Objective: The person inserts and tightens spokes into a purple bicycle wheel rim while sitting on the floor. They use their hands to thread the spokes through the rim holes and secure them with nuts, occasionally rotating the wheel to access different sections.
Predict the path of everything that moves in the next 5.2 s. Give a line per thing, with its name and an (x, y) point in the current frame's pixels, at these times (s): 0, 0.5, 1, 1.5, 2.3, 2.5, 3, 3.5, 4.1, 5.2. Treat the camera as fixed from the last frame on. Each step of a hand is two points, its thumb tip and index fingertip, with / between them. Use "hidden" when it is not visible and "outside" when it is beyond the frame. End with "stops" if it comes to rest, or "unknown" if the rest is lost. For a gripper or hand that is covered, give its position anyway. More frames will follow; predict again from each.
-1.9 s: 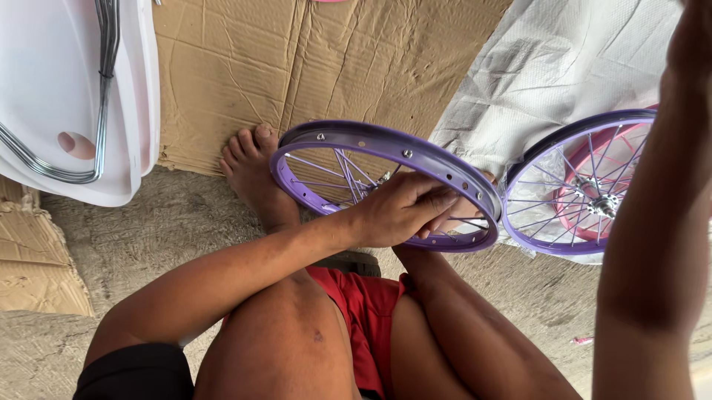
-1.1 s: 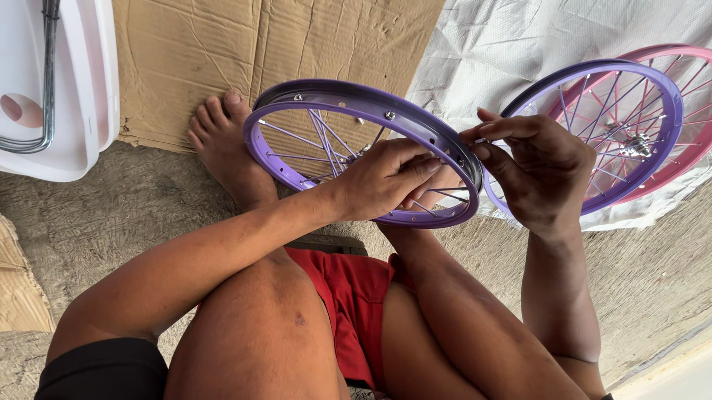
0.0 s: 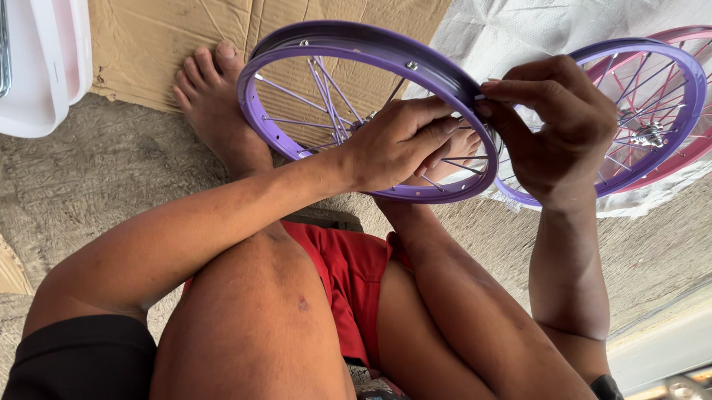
purple spoked bicycle wheel: (369, 113) (377, 99) (397, 74) (389, 92) (408, 100) (412, 105) (413, 121) (412, 122) (405, 108) (407, 109)
small silver spoke nut: (479, 98) (494, 73) (529, 25) (513, 58) (487, 109) (485, 112) hidden hidden hidden (476, 110)
left hand: (460, 123)/(478, 124) (469, 104)/(487, 100) (479, 62)/(489, 54) (480, 105)/(492, 99) (463, 126)/(462, 129) (460, 129)/(460, 133) (450, 131)/(439, 141) (439, 134)/(441, 139) (487, 115)/(497, 100) (450, 132)/(459, 132)
right hand: (477, 103)/(492, 91) (496, 69)/(506, 62) (529, 31)/(534, 21) (497, 93)/(506, 74) (496, 118)/(496, 102) (492, 123)/(493, 106) (482, 124)/(483, 108) (462, 130)/(463, 112) (495, 104)/(510, 84) (494, 130)/(492, 103)

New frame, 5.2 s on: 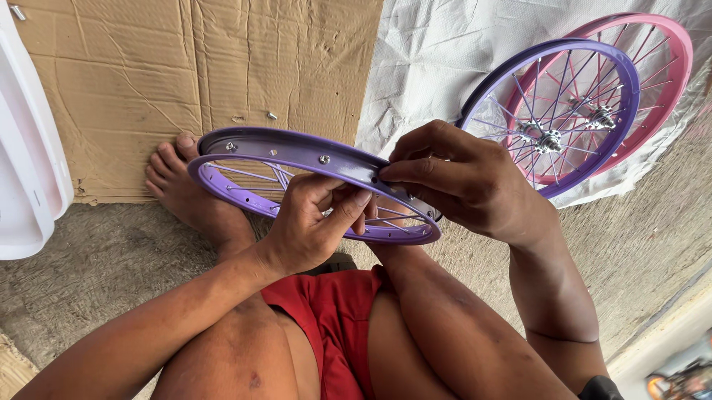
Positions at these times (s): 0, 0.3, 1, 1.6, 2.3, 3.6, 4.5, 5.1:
purple spoked bicycle wheel: (315, 187) (321, 182) (329, 172) (327, 168) (333, 142) (357, 128) (343, 126) (333, 133)
small silver spoke nut: (376, 178) (402, 182) hidden hidden hidden hidden hidden (426, 105)
left hand: (367, 196)/(378, 193) (376, 194)/(384, 192) (398, 181)/(406, 176) (403, 178)/(411, 177) (425, 139)/(432, 130) (440, 103)/(440, 76) (438, 103)/(439, 79) (418, 126)/(425, 112)
right hand: (401, 191)/(387, 170) (413, 183)/(402, 162) (410, 176)/(420, 162) (417, 174)/(430, 165) (438, 120)/(448, 107) (482, 90)/(482, 74) (456, 89)/(460, 78) (425, 104)/(434, 91)

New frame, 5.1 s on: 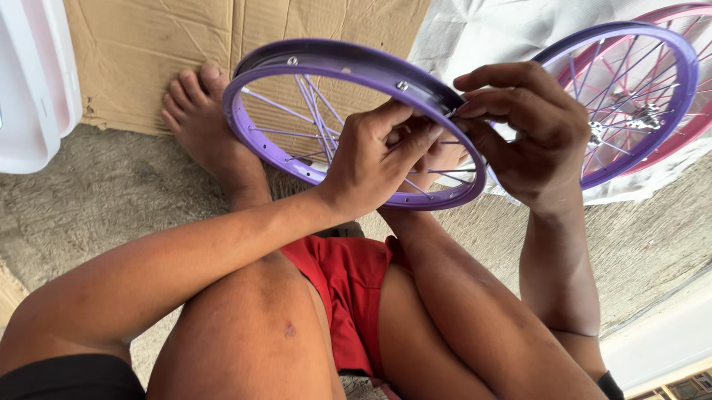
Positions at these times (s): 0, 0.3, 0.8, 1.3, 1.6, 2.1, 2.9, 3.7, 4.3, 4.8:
purple spoked bicycle wheel: (355, 124) (364, 119) (378, 104) (379, 94) (381, 95) (384, 97) (362, 121) (361, 114) stops
small silver spoke nut: (451, 112) (466, 101) (491, 72) hidden hidden hidden (441, 121) (454, 109) (464, 100) hidden
left hand: (439, 130)/(447, 116) (448, 122)/(456, 109) (468, 100)/(470, 87) (474, 72)/(480, 74) (480, 76)/(487, 73) (487, 70)/(483, 61) (422, 143)/(427, 135) (447, 125)/(452, 118) (461, 123)/(461, 108) (458, 116)/(466, 109)
right hand: (450, 111)/(461, 101) (472, 102)/(482, 96) (490, 80)/(507, 69) (502, 69)/(499, 45) (505, 62)/(503, 38) (510, 64)/(508, 44) (447, 134)/(456, 116) (465, 99)/(474, 92) (467, 97)/(475, 92) (463, 95)/(470, 87)

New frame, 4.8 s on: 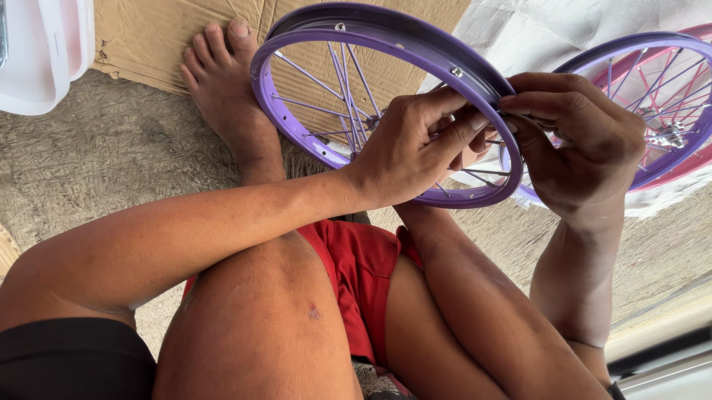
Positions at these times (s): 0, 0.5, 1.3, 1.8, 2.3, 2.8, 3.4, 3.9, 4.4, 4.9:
purple spoked bicycle wheel: (387, 106) (387, 105) (382, 102) (380, 103) (377, 101) (375, 104) (374, 107) (375, 113) (379, 106) (385, 89)
small silver spoke nut: hidden hidden (496, 106) (496, 107) (495, 105) (491, 108) (487, 113) (485, 123) hidden hidden
left hand: (488, 123)/(496, 117) (487, 129)/(492, 111) (488, 124)/(497, 109) (486, 125)/(492, 107) (487, 126)/(491, 107) (486, 137)/(489, 108) (479, 132)/(484, 116) (480, 131)/(493, 131) (481, 118)/(496, 110) (491, 89)/(501, 82)
right hand: (498, 103)/(508, 96) (497, 106)/(507, 95) (490, 101)/(505, 92) (491, 105)/(504, 87) (491, 109)/(501, 88) (491, 115)/(502, 87) (488, 114)/(497, 89) (488, 121)/(503, 88) (505, 94)/(507, 76) (519, 61)/(514, 47)

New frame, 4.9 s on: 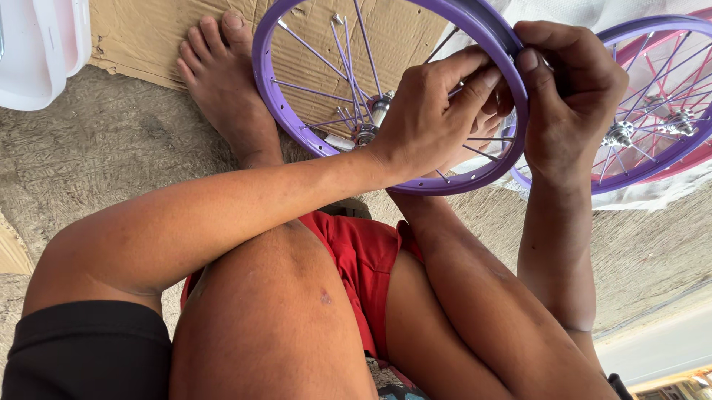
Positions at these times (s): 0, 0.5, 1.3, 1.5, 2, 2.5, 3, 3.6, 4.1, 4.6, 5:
purple spoked bicycle wheel: (390, 78) (395, 84) (400, 98) (399, 96) (399, 96) (399, 98) (399, 96) (397, 97) (398, 95) (397, 94) (405, 81)
left hand: (498, 75)/(508, 68) (498, 77)/(500, 64) (507, 120)/(506, 99) (506, 116)/(507, 104) (509, 111)/(512, 103) (508, 115)/(510, 110) (505, 120)/(504, 100) (504, 114)/(510, 108) (508, 112)/(512, 101) (505, 113)/(508, 106) (423, 41)/(428, 45)
right hand: (526, 46)/(521, 31) (537, 64)/(522, 60) (519, 103)/(526, 89) (522, 100)/(531, 91) (517, 107)/(525, 89) (518, 106)/(527, 94) (518, 99)/(523, 85) (518, 106)/(522, 95) (517, 104)/(529, 83) (518, 102)/(529, 81) (525, 68)/(526, 33)

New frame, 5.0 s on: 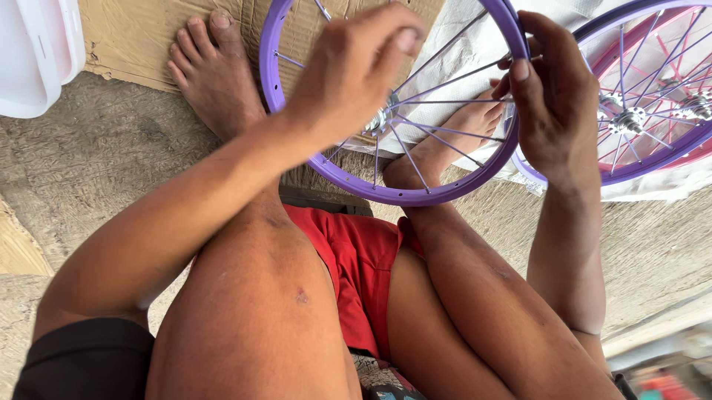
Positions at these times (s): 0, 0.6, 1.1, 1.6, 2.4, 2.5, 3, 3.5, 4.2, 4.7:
purple spoked bicycle wheel: (395, 78) (391, 64) (381, 39) (376, 41) (379, 46) (379, 47) (378, 53) (381, 48) (378, 45) (373, 44)
left hand: (410, 36)/(416, 40) (375, 89)/(365, 86) (386, 75)/(383, 66) (378, 59)/(382, 61) (384, 56)/(386, 51) (379, 59)/(384, 50) (386, 39)/(394, 36) (398, 36)/(412, 31) (345, 59)/(353, 66) (359, 18)/(364, 9)
right hand: (518, 59)/(519, 22) (529, 32)/outside (513, 4)/outside outside (512, 17)/outside (512, 14)/outside outside unknown

